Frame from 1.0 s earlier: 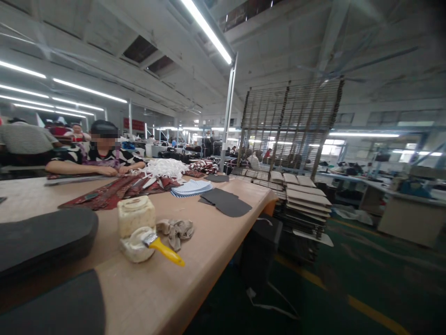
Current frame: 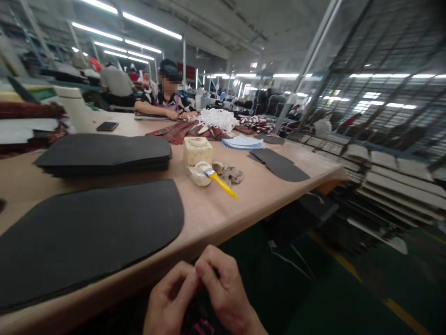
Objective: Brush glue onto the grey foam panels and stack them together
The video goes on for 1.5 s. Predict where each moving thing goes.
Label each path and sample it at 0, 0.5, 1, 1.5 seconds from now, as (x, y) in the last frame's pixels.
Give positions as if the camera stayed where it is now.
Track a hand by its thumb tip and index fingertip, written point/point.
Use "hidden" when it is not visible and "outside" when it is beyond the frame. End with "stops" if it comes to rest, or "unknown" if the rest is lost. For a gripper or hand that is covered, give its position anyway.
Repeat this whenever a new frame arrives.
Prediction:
right hand: (194, 266)/(199, 291) (220, 248)/(218, 266) (198, 288)/(197, 290) (202, 293)/(203, 307)

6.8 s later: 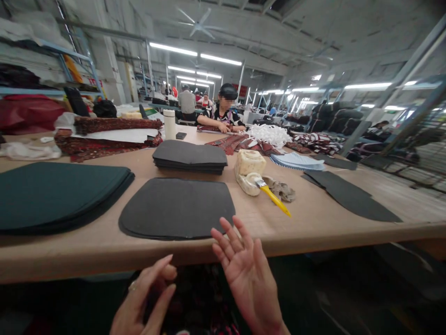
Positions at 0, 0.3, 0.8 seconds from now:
left hand: (170, 289)/(167, 262) (206, 263)/(202, 239) (134, 211)/(132, 200)
right hand: (257, 234)/(236, 217) (253, 240)/(218, 229) (242, 213)/(244, 204)

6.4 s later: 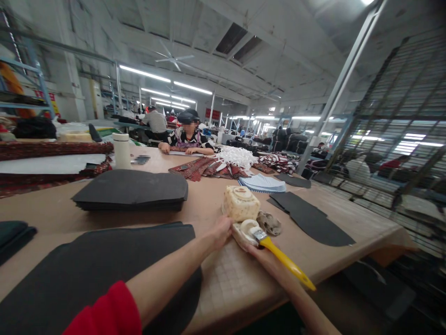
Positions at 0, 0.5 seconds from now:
left hand: (237, 226)/(240, 218) (231, 233)/(235, 231)

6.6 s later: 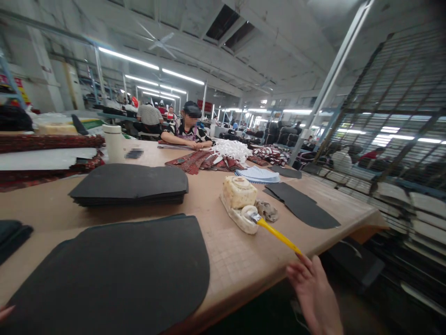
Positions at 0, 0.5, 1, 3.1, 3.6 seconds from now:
thin stack of grey foam panels: (115, 274) (128, 291) (119, 294) (142, 256) (142, 256)
right hand: (310, 262)/(298, 261) (188, 274)/(196, 241) (186, 265)/(198, 234) unknown

